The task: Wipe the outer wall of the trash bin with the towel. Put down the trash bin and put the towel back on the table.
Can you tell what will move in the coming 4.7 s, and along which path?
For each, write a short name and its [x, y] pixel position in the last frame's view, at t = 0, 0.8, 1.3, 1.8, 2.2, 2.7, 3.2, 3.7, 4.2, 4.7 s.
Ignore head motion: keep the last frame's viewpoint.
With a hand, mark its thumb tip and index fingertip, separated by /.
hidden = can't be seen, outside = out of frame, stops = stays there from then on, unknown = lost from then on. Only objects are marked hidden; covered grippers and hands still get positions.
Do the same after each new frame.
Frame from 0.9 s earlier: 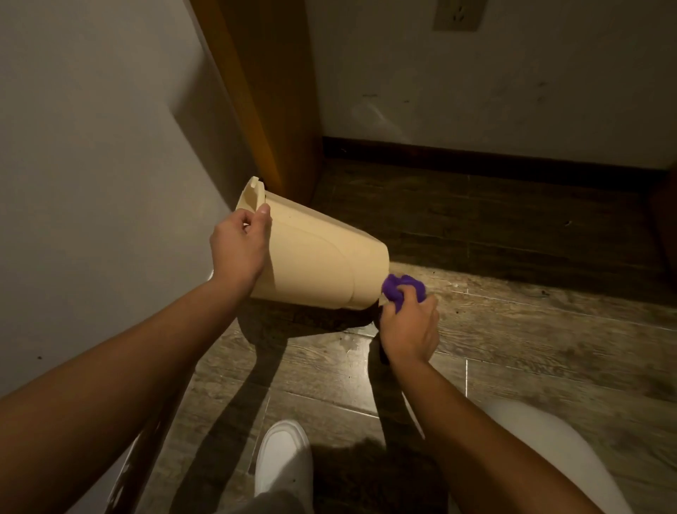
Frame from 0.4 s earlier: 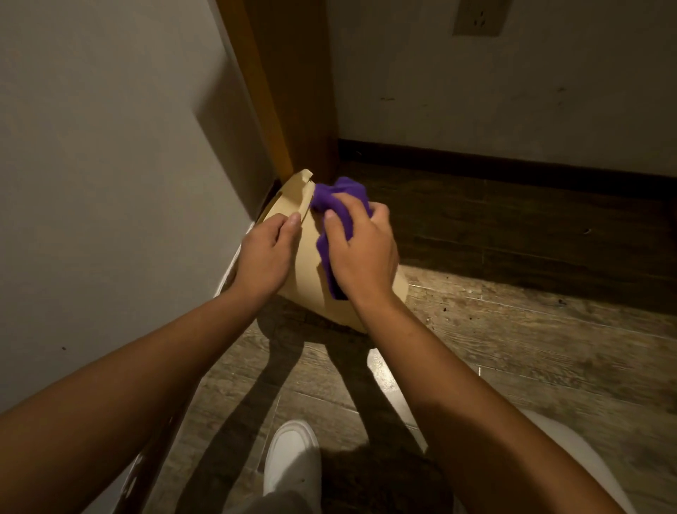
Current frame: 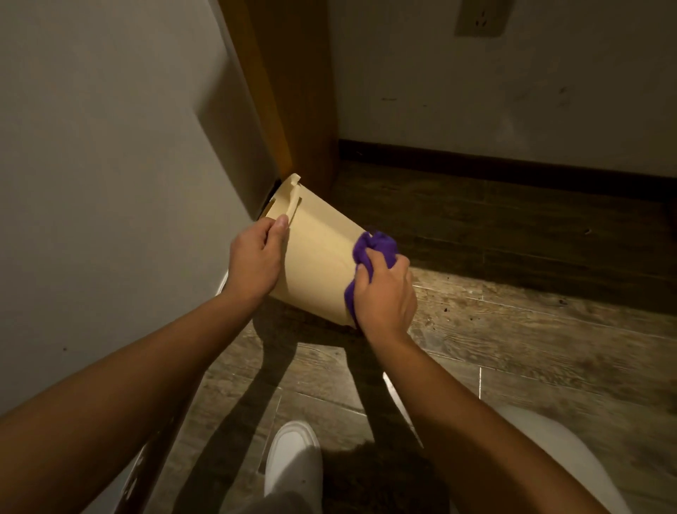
beige plastic trash bin: [316, 254] [325, 264] [332, 256] [316, 259] [327, 273] [307, 254] [280, 253] [274, 252] stops
purple towel: [369, 265] [404, 243] [330, 229] [389, 243] [359, 361] [387, 309] [395, 263] [422, 262] outside hidden
left hand: [281, 217]/[290, 231] [286, 215]/[292, 208] [288, 192]/[298, 202] [258, 195]/[270, 212] [261, 205]/[269, 221] [299, 206]/[283, 185] [343, 252]/[342, 240] [349, 196]/[332, 204] outside unknown
right hand: [362, 265]/[371, 253] [419, 222]/[427, 211] [312, 246]/[327, 217] [376, 256]/[393, 239] [353, 347]/[366, 337] [370, 268]/[378, 280] [386, 221]/[398, 222] [413, 223]/[422, 215] outside unknown

